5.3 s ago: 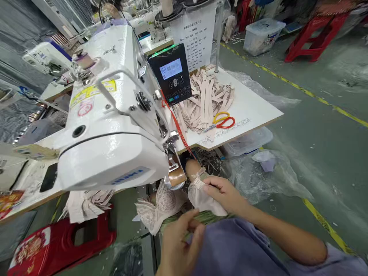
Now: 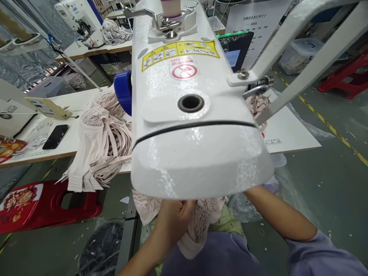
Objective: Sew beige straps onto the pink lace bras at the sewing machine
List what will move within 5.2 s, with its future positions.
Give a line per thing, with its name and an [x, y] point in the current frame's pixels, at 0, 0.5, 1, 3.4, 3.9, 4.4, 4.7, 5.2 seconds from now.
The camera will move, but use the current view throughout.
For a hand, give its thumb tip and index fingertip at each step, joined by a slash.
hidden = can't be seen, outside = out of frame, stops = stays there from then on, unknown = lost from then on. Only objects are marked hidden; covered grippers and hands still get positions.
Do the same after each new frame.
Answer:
pink lace bra: [198, 222] [199, 225] [204, 209] [205, 204] [200, 202] [203, 201] [204, 200] [203, 208]
left hand: [194, 192]/[200, 183] [194, 190]/[200, 182] [191, 194]/[198, 186] [181, 199]/[174, 182] [177, 187]/[175, 200] [185, 182]/[184, 188] [184, 183]/[180, 191] unknown

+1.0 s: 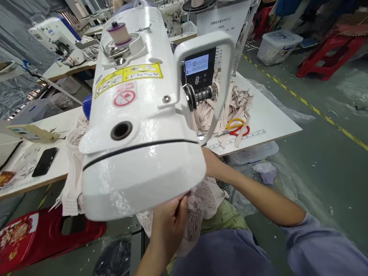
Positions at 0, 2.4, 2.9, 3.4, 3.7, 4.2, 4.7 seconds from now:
pink lace bra: [198, 211] [200, 206] [195, 204] [197, 203] [198, 202] [200, 210] [201, 216]
left hand: [184, 198]/[191, 189] [176, 205]/[168, 189] [171, 193]/[172, 206] [177, 187]/[178, 193] [176, 189]/[175, 197] unknown

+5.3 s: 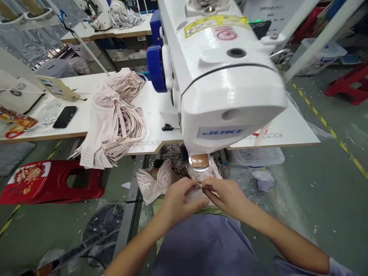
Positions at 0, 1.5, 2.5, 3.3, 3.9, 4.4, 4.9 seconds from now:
pink lace bra: [202, 192] [224, 181] [208, 192] [208, 192] [207, 179] [205, 179] [217, 178]
beige strap: [201, 185] [200, 186] [212, 178] [211, 174] [207, 165] hidden hidden
left hand: [204, 193]/[204, 185] [198, 181]/[195, 186] [200, 185]/[205, 185] [198, 172]/[198, 175] [190, 169]/[197, 163] [190, 168]/[199, 164] [196, 167]/[201, 163]
right hand: [206, 189]/[203, 192] [200, 191]/[199, 196] [206, 179]/[207, 186] [206, 170]/[208, 177] [205, 161]/[206, 163] [211, 165]/[209, 152] [208, 152]/[200, 149]

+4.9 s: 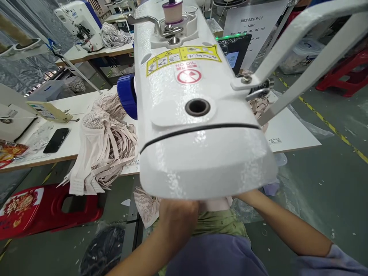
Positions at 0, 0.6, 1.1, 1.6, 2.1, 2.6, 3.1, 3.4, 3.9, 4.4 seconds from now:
pink lace bra: [214, 204] [212, 202] [207, 200] [211, 213] [181, 213] [195, 211] [210, 201] [216, 207] [208, 215] [201, 215]
red and yellow scissors: [254, 135] [254, 135] [254, 135] [254, 135] [254, 135] [254, 135] [254, 135] [248, 134] [255, 218] [209, 224]
left hand: [190, 192]/[195, 186] [188, 192]/[193, 183] [188, 196]/[182, 190] unknown
right hand: [203, 171]/[193, 169] [202, 171]/[192, 164] [205, 176]/[200, 163] [211, 223]/[223, 231] [176, 194]/[178, 195] [184, 200]/[179, 192] [193, 197]/[188, 198] [254, 138]/[244, 131] [255, 205]/[244, 191] [217, 219]/[207, 208]

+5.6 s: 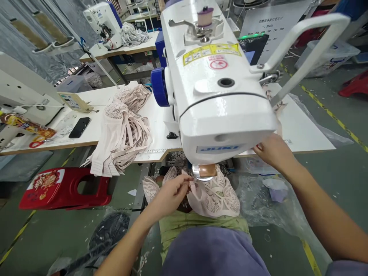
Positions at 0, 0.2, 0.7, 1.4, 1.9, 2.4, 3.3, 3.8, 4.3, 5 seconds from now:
pink lace bra: [213, 196] [212, 197] [224, 199] [215, 187] [213, 183] [214, 182] [212, 183] [210, 187] [240, 205] [214, 208]
beige strap: [281, 141] [281, 141] [281, 141] [281, 141] [281, 141] [281, 141] [281, 141] [281, 141] [287, 132] [220, 187]
left hand: [187, 183]/[194, 181] [188, 185]/[191, 189] [210, 182]/[209, 189] [199, 176]/[200, 172] [195, 174]/[195, 182] [196, 173]/[199, 177] [204, 183]/[206, 177] unknown
right hand: [248, 142]/[247, 140] [231, 179]/[225, 172] [219, 167]/[220, 170] [207, 150]/[214, 152] [208, 152]/[208, 154] [216, 158]/[213, 156] [222, 175]/[222, 175] [235, 169]/[237, 174] [293, 146]/[291, 139] [223, 197]/[214, 199]

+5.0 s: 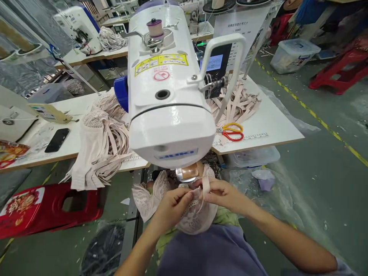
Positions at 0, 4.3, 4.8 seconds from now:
pink lace bra: [197, 209] [204, 186] hidden
left hand: [195, 193]/[196, 203] [197, 185]/[194, 170] [197, 185]/[194, 167]

